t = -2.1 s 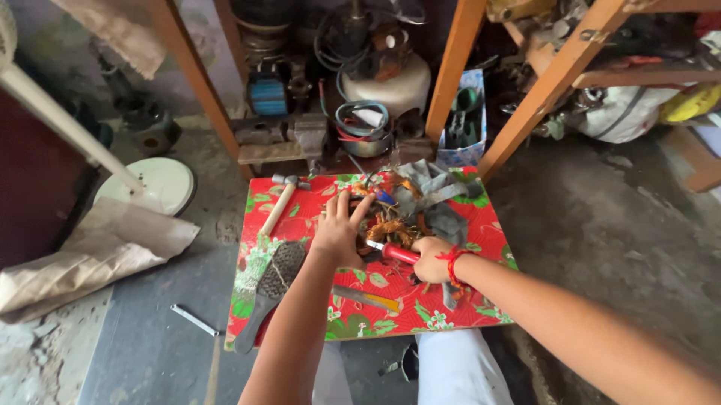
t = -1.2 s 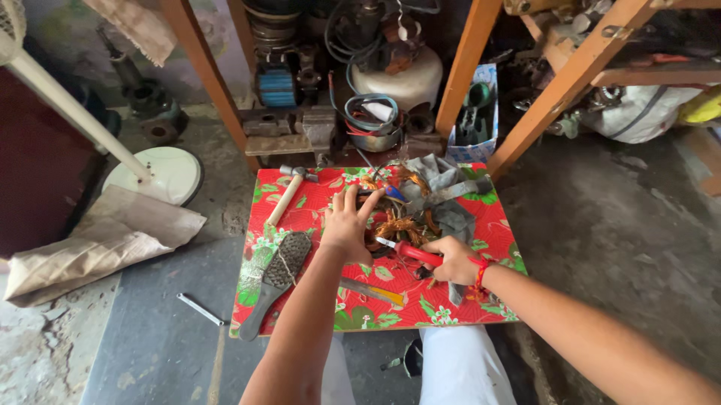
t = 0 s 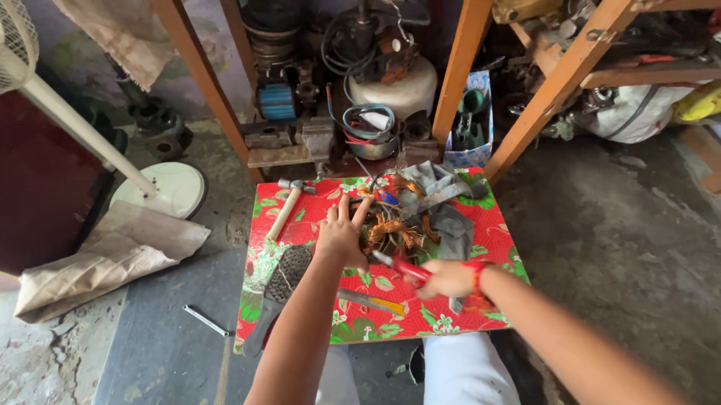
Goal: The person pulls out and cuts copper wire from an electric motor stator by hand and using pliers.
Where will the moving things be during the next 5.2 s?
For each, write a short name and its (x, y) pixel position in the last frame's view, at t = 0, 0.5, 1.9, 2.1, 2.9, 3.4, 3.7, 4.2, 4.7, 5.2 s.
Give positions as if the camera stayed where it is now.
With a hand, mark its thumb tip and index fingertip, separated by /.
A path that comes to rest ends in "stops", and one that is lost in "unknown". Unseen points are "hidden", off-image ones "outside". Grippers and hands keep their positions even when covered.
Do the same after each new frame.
red-handled pliers: (406, 268) (466, 265) (491, 268) (471, 264) (465, 262) stops
left hand: (362, 273)/(372, 193) (388, 272)/(372, 190) (358, 266)/(350, 252) (396, 252)/(384, 223) (412, 256)/(399, 235) (399, 266)/(396, 230) (397, 249)/(398, 231) (411, 239)/(401, 234) (400, 253)/(403, 234) (382, 275)/(384, 237)
right hand: (419, 296)/(417, 287) (462, 255)/(470, 245) (420, 263)/(423, 248) (473, 290)/(479, 263) (470, 296)/(473, 265) (470, 297)/(472, 265) (470, 297)/(471, 262) (468, 298)/(470, 260) (467, 300)/(468, 259) (468, 301)/(470, 267)

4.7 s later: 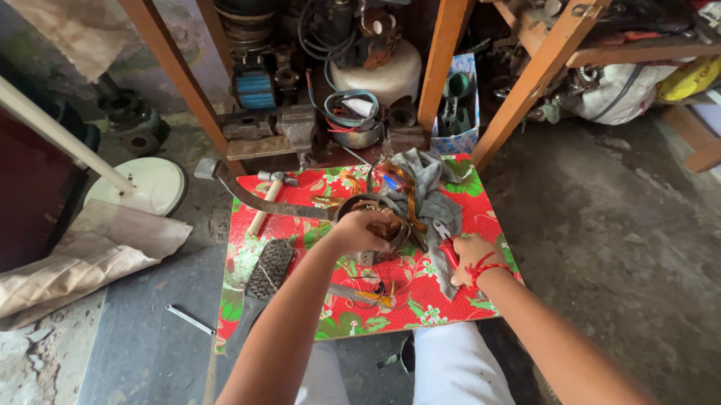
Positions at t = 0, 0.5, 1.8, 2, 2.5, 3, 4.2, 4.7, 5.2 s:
red-handled pliers: (449, 249) (451, 248) (415, 196) (401, 209) (397, 206) (397, 206) (405, 215) (396, 208) (388, 212)
left hand: (387, 240)/(390, 221) (368, 263)/(369, 225) (366, 260)/(366, 226) (368, 260)/(367, 227) (365, 259)/(364, 227) (367, 260)/(365, 226) (393, 253)/(341, 193) stops
right hand: (455, 285)/(456, 244) (456, 286)/(459, 252) (434, 215)/(428, 206) (420, 220)/(414, 213) (413, 217)/(416, 203) (418, 214)/(417, 205) (424, 223)/(424, 215) (417, 235)/(415, 208) (404, 222)/(412, 211)

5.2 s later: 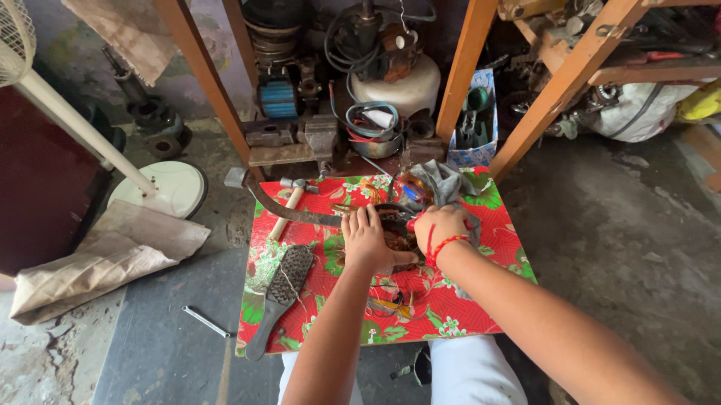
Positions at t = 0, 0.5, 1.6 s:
red-handled pliers: (415, 223) (419, 220) (435, 219)
right hand: (429, 232)/(437, 222) (441, 237)/(443, 224) (453, 234)/(451, 224)

